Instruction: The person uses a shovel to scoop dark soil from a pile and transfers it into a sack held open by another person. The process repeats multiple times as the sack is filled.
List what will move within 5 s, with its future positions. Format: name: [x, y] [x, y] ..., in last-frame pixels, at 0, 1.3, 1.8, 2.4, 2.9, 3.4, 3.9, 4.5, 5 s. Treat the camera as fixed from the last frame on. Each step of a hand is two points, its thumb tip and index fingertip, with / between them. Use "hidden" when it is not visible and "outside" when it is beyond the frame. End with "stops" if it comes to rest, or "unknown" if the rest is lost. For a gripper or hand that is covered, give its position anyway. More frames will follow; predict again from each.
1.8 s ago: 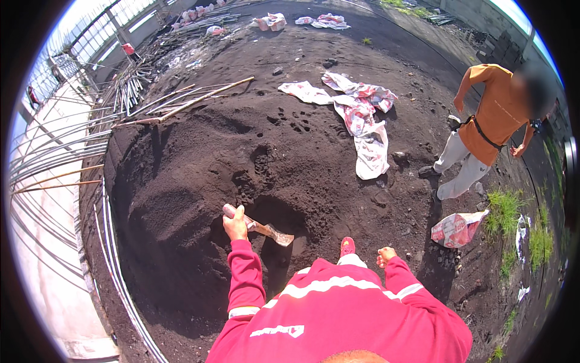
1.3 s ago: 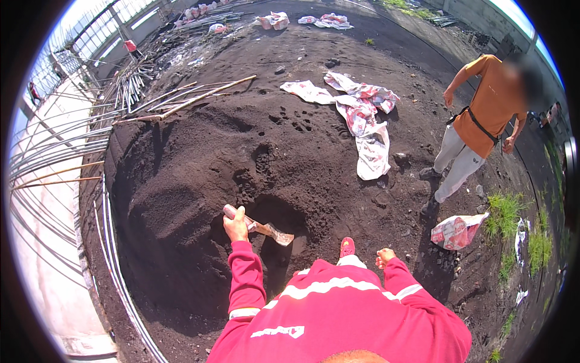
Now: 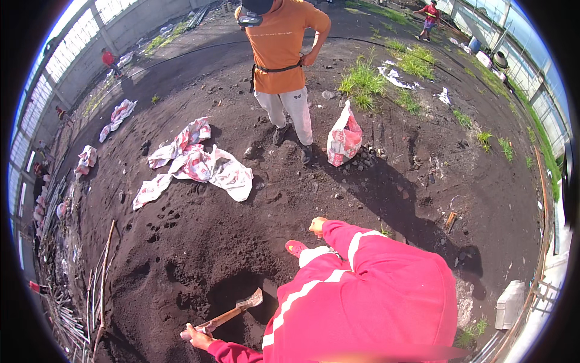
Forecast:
wooden-handled metal shovel: [225, 318] [220, 307] [216, 313] [233, 330] [231, 333] [224, 328] [235, 325] stops
left hand: [185, 324]/[195, 327] [173, 303]/[184, 309] [185, 312]/[189, 315] [222, 351]/[222, 352] [217, 348]/[221, 350] [203, 331]/[210, 338] [227, 320]/[232, 326] [229, 316]/[233, 321] [227, 314]/[234, 319]
right hand: [311, 230]/[314, 233] [325, 232]/[327, 235] [323, 230]/[324, 231] [289, 232]/[290, 232] [303, 228]/[305, 228] stops

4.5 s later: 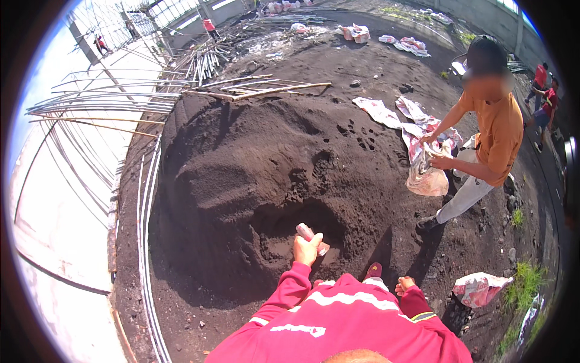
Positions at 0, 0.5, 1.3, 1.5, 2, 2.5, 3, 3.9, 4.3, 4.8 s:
wooden-handled metal shovel: [314, 240] [315, 239] [299, 254] [298, 265] [295, 297] [279, 337] [289, 299] [297, 301] [255, 317] [281, 294]
left hand: [320, 235]/[313, 239] [323, 234]/[316, 239] [263, 272]/[268, 280] [263, 303]/[274, 308] [266, 334]/[281, 341] outside outside outside outside [231, 358]/[242, 361]
right hand: [400, 278]/[398, 280] [401, 278]/[399, 280] [391, 254]/[391, 255] [362, 262]/[364, 263] [307, 266]/[308, 276] [273, 324]/[275, 325] [285, 276]/[288, 278] [295, 286]/[297, 287] [250, 302]/[253, 303] [281, 270]/[285, 272]

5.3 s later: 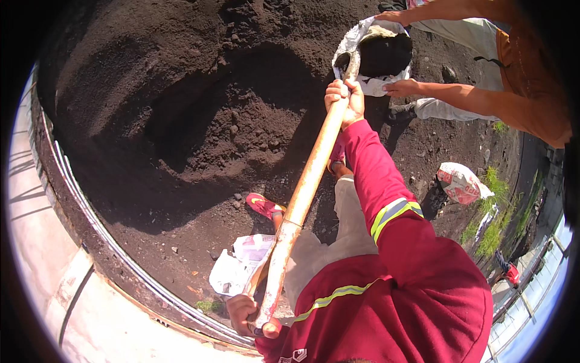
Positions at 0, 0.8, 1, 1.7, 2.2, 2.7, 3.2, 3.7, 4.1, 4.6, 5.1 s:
wooden-handled metal shovel: [313, 172] [242, 234] [245, 229] [320, 189] [247, 261] [236, 226] [293, 187] [267, 219] [235, 256] [245, 223] [309, 178]
left hand: [254, 329]/[247, 311] [248, 313]/[259, 312] [250, 311]/[261, 309] [288, 301]/[278, 289] [255, 357]/[265, 354] [228, 303]/[238, 302] [244, 296]/[259, 291] [250, 307]/[262, 303] [270, 339]/[278, 334] [257, 308]/[267, 306] [263, 295]/[266, 282]
right hand: [343, 82]/[342, 87] [228, 201]/[232, 200] [231, 197]/[235, 196] [344, 92]/[342, 94] [237, 248]/[240, 248] [228, 183]/[232, 183] [299, 132]/[303, 133] [267, 170]/[270, 170] [221, 244]/[225, 242] [227, 193]/[232, 190] [331, 98]/[329, 102]

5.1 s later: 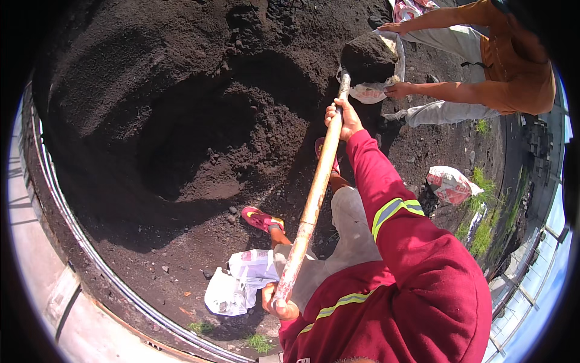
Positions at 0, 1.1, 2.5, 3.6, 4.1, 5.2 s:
wooden-handled metal shovel: [322, 177] [245, 229] [255, 282] [346, 166] [233, 251] [357, 189]
left hand: [281, 304]/[280, 291] [261, 313]/[272, 311] outside [295, 344]/[278, 326] [198, 361]/[217, 362] [341, 115]/[314, 138]
right hand: [335, 102]/[333, 106] [226, 197]/[231, 195] [244, 268]/[249, 268] [349, 90]/[346, 97] [230, 205]/[232, 209] [372, 209]/[368, 209]

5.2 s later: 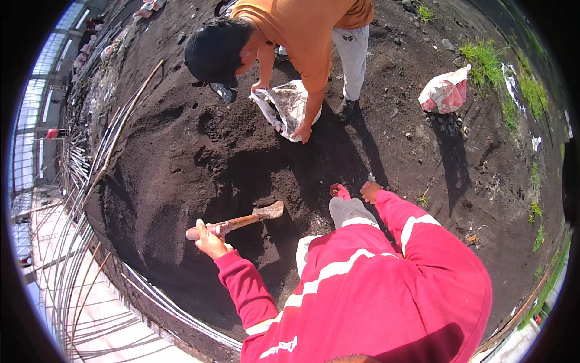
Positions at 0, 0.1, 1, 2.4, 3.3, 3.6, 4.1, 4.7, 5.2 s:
wooden-handled metal shovel: [237, 222] [241, 218] [238, 254] [239, 240] [242, 240] [239, 237] [240, 243] [243, 253] [247, 250]
left hand: [197, 222]/[204, 225] [199, 214]/[206, 218] [201, 251]/[207, 251] [181, 233]/[187, 233] [182, 229]/[183, 228] [179, 222]/[189, 222] [185, 233]/[195, 234] [191, 253]/[201, 252] [193, 248]/[195, 247]
right hand: [362, 191]/[361, 192] [361, 185]/[362, 185] [367, 199]/[368, 198] [390, 234]/[389, 237] [394, 235]/[394, 236] [395, 244]/[392, 249] [397, 245]/[394, 250] [391, 235]/[391, 237] [393, 236]/[391, 238]

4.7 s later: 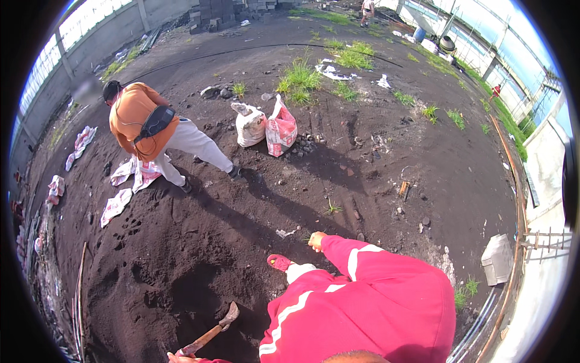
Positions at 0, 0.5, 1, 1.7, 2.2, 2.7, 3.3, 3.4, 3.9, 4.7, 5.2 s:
wooden-handled metal shovel: [208, 337] [209, 333] [210, 333] [210, 336] [202, 343] [204, 341] [208, 332] [208, 331] [224, 347] [326, 342] [305, 349]
left hand: [165, 353]/[177, 352] [163, 346]/[168, 349] [164, 345]/[168, 349] [169, 353]/[180, 350] [180, 359]/[185, 359] outside outside/[226, 358] outside/[227, 355] outside [416, 350]/[409, 344] [373, 355]/[368, 348]
right hand: [308, 244]/[311, 245] [314, 244]/[315, 247] [317, 242]/[321, 246] [316, 246]/[318, 249] [315, 247]/[316, 247] [223, 221]/[225, 222] [229, 235]/[232, 235] [228, 232]/[231, 232] [229, 261]/[231, 261] [317, 344]/[317, 341] [284, 353]/[283, 350]

